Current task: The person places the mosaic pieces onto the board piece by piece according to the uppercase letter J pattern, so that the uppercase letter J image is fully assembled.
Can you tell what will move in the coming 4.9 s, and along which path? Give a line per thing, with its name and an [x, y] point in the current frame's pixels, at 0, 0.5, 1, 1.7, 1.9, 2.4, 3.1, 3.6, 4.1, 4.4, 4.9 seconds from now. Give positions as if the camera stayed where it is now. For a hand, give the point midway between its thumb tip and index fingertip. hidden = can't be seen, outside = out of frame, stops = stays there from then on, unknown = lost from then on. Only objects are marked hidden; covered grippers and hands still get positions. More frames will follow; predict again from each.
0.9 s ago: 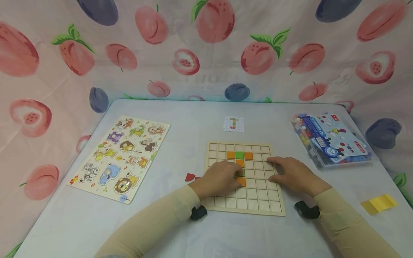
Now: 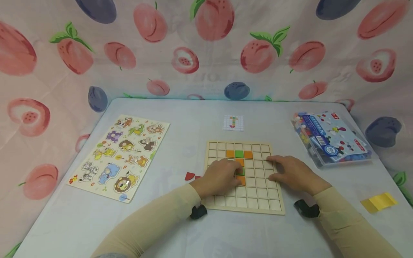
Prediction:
left hand: [242, 179] [240, 178] [232, 178] [215, 176] [209, 175] [201, 176] [203, 178] [204, 175] stops

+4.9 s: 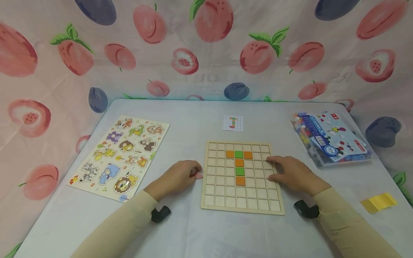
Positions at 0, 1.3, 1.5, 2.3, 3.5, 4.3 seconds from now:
red quarter-circle mosaic piece: [199, 175] [202, 176] [205, 177] [217, 181] [229, 187] [235, 190]
left hand: [201, 174] [205, 175] [207, 177] [217, 182] [230, 188] [236, 190]

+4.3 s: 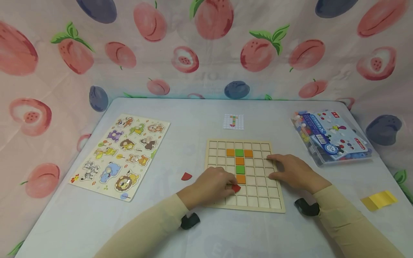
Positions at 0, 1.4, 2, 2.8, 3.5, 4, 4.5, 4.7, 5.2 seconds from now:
left hand: [236, 188] [241, 188] [242, 189] [242, 189] [242, 189] [242, 189] [242, 188] [238, 185] [221, 177]

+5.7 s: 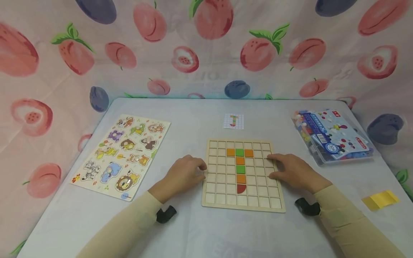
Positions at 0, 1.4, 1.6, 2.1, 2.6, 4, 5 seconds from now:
left hand: [206, 173] [186, 175] [187, 175] [189, 175] [193, 176] [200, 178] [199, 177]

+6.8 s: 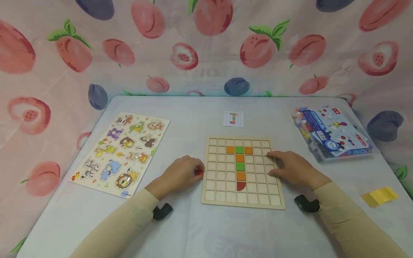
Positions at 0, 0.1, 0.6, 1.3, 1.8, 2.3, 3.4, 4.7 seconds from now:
red quarter-circle mosaic piece: [199, 173] [200, 173] [208, 175] [217, 178] [222, 180] [226, 183] [231, 185] [232, 186]
left hand: [203, 174] [204, 174] [212, 178] [221, 180] [226, 182] [231, 184] [233, 184] [234, 185]

